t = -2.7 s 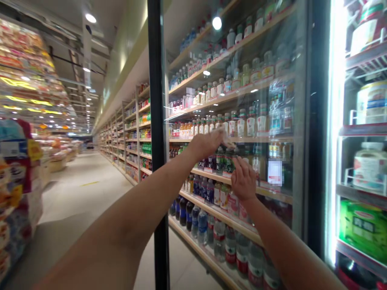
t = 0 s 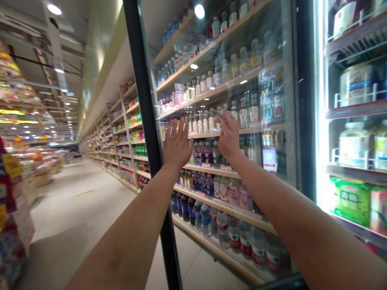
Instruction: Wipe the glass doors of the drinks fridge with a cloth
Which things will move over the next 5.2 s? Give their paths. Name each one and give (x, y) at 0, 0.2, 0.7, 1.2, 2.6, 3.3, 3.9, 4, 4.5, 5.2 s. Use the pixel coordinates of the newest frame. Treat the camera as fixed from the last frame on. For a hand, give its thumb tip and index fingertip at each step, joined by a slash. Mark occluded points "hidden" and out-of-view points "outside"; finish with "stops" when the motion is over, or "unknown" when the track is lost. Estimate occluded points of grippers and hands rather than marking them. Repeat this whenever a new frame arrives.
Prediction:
small crumpled pale cloth: (220, 120) (203, 136) (203, 137) (213, 127) (207, 142) (224, 136) (210, 148) (217, 143) (219, 144) (204, 116)
right hand: (221, 133)/(212, 119) (211, 143)/(198, 134) (210, 145)/(196, 140) (216, 139)/(210, 126) (212, 152)/(204, 142) (220, 150)/(216, 137) (214, 159)/(205, 149) (219, 155)/(212, 144) (221, 156)/(213, 144) (208, 130)/(199, 118)

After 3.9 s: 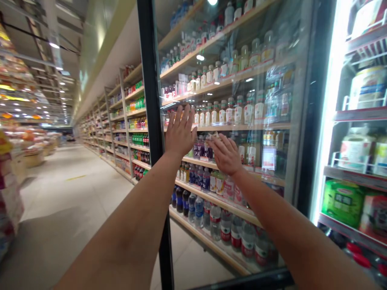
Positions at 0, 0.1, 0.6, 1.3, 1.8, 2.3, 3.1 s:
small crumpled pale cloth: (214, 139) (222, 135) (223, 136) (212, 105) (200, 123) (201, 120) (209, 124)
right hand: (216, 151)/(209, 140) (223, 147)/(216, 135) (224, 148)/(218, 135) (214, 120)/(206, 106) (205, 129)/(196, 119) (203, 130)/(194, 121) (215, 133)/(205, 123)

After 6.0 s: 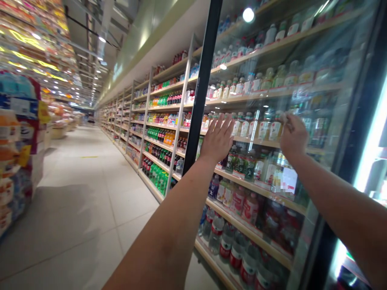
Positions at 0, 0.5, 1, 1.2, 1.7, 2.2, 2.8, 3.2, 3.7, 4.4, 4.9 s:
small crumpled pale cloth: (285, 119) (273, 126) (260, 129) (253, 128) (236, 126) (251, 112) (233, 125) (236, 125) (241, 127) (249, 123) (243, 130)
right hand: (287, 128)/(284, 117) (279, 131)/(276, 119) (264, 137)/(259, 125) (257, 137)/(251, 123) (241, 134)/(233, 123) (250, 125)/(243, 112) (236, 131)/(227, 123) (241, 134)/(232, 124) (242, 139)/(234, 129) (250, 138)/(242, 127) (246, 140)/(239, 127)

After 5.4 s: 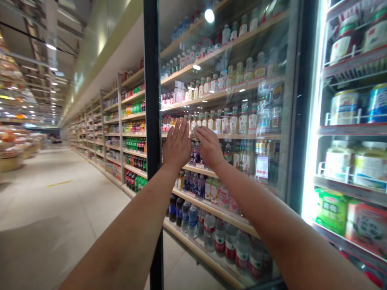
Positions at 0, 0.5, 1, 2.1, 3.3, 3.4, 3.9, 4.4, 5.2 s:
small crumpled pale cloth: (197, 131) (211, 127) (229, 129) hidden (196, 172) (194, 158) (193, 127) (190, 164) (229, 99)
left hand: (190, 139)/(189, 122) (191, 139)/(189, 122) (191, 139)/(190, 121) (192, 140)/(189, 123) (187, 173)/(185, 158) (187, 173)/(186, 158) stops
right hand: (202, 136)/(192, 128) (214, 138)/(205, 128) (231, 138)/(224, 126) unknown

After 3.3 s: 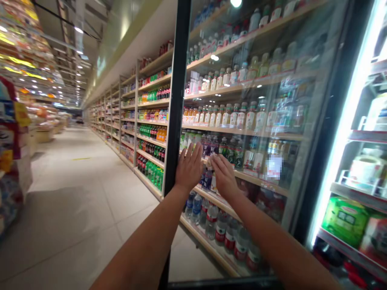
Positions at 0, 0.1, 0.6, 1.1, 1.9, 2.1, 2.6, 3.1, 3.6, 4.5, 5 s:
small crumpled pale cloth: (211, 160) (211, 147) (213, 116) (206, 152) (253, 91) (244, 115) (230, 168) (240, 131) (269, 104) (292, 167) (276, 133)
right hand: (218, 171)/(211, 159) (216, 160)/(209, 147) (217, 128)/(211, 111) (212, 165)/(202, 154) (253, 95)/(250, 86) (246, 124)/(242, 110) (236, 180)/(228, 169) (247, 140)/(237, 129) (273, 113)/(269, 100) (285, 173)/(293, 158) unknown

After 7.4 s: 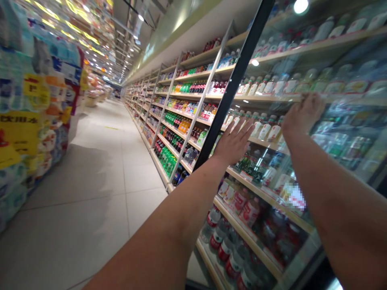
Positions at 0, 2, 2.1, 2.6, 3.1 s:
small crumpled pale cloth: (308, 101) (289, 106) (268, 116) (281, 182) (319, 173)
right hand: (302, 106)/(311, 95) (286, 116)/(291, 101) (265, 130)/(263, 114) (279, 197)/(277, 182) (307, 173)/(318, 162)

